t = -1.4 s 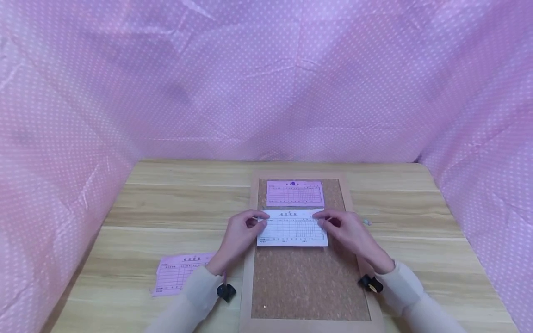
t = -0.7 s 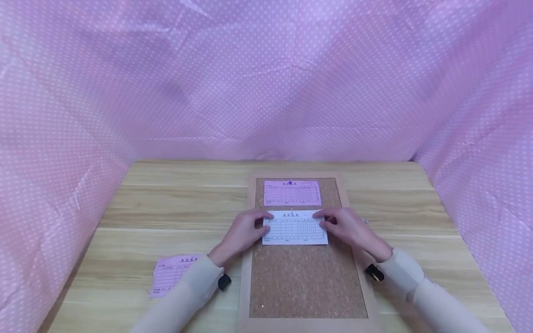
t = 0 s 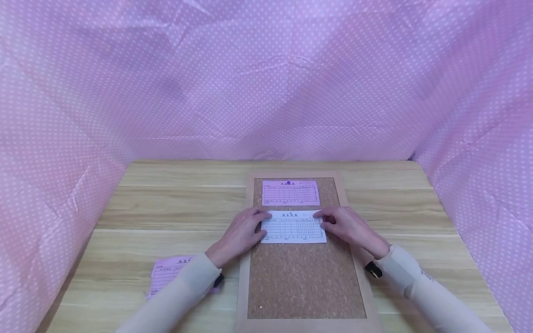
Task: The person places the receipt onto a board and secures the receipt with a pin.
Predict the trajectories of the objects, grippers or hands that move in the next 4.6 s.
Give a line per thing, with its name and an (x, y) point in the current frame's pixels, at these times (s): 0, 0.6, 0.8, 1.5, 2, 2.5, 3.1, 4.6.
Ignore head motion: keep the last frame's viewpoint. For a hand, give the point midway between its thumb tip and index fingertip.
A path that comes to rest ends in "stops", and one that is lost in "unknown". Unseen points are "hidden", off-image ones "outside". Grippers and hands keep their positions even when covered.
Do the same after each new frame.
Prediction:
right hand: (318, 222) (318, 226) (319, 226) (324, 226) (347, 215) (360, 210) (361, 214) (360, 223)

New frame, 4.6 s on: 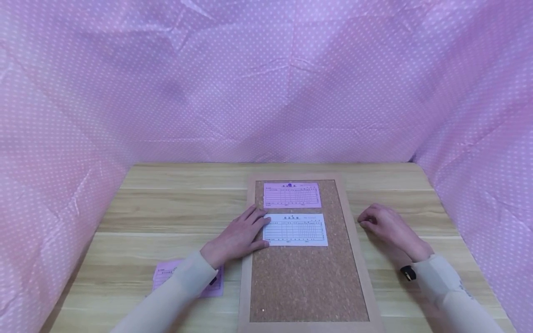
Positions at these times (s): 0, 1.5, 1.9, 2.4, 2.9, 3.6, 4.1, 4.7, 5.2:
pale green push pin: (360, 222) (359, 213) (353, 207) (342, 204) (329, 203) (315, 205) (306, 207) (298, 208) (294, 209)
right hand: (361, 224) (361, 213) (355, 206) (344, 203) (331, 202) (315, 204) (307, 207) (298, 209) (294, 210)

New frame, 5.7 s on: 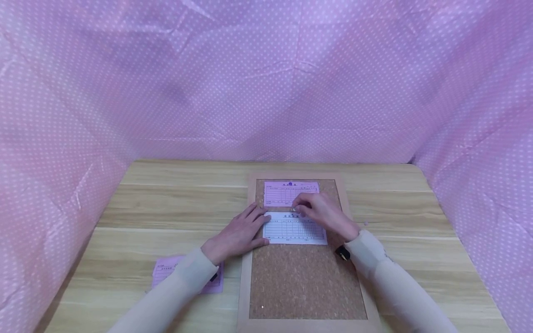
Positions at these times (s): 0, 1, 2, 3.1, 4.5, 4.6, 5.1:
left hand: (268, 231) (268, 233) (269, 232) (268, 232) (257, 239) (254, 239) (231, 238)
right hand: (293, 210) (292, 215) (291, 216) (292, 215) (310, 217) (312, 217) (316, 228)

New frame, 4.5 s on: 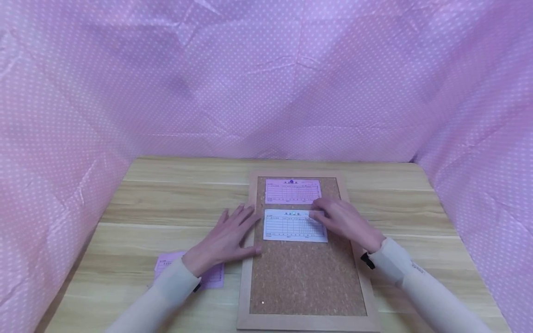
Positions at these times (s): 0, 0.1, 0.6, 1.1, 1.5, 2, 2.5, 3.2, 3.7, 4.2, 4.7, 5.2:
pink receipt: (179, 263) (179, 263) (179, 263) (179, 263) (179, 263) (190, 270) (187, 264) (192, 254) (201, 240) (221, 236) (241, 233) (265, 232)
left hand: (257, 234) (254, 235) (231, 233) (204, 238) (188, 245) (178, 256) (172, 259) (174, 250) (185, 239) (206, 234) (225, 232) (248, 231)
right hand: (310, 214) (312, 214) (316, 224) (317, 227) stops

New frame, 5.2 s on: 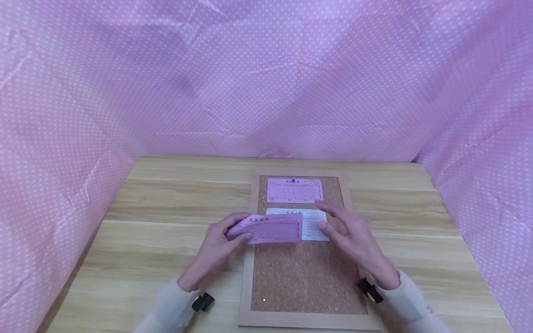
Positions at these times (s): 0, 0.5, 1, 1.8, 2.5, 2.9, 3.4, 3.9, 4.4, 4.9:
pink receipt: (266, 228) (283, 228) (288, 231) (297, 246) (300, 255) stops
left hand: (250, 229) (266, 228) (263, 225) (270, 243) (274, 254) (274, 257) (271, 260) stops
right hand: (316, 216) (315, 218) (321, 223) (326, 240) (326, 248) (325, 251) (326, 253) (336, 246) (363, 221) (369, 214)

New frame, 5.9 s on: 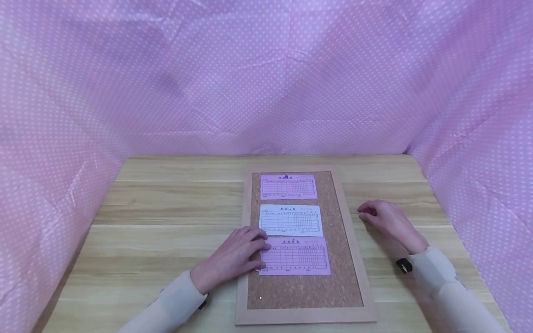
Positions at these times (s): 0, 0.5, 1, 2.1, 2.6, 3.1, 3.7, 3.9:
pale lilac push pin: (360, 214) (359, 214) (355, 215) (332, 223) (314, 230) (303, 233) (295, 238) (294, 239)
right hand: (361, 215) (360, 216) (358, 216) (332, 226) (317, 232) (304, 237) (296, 241) (294, 242)

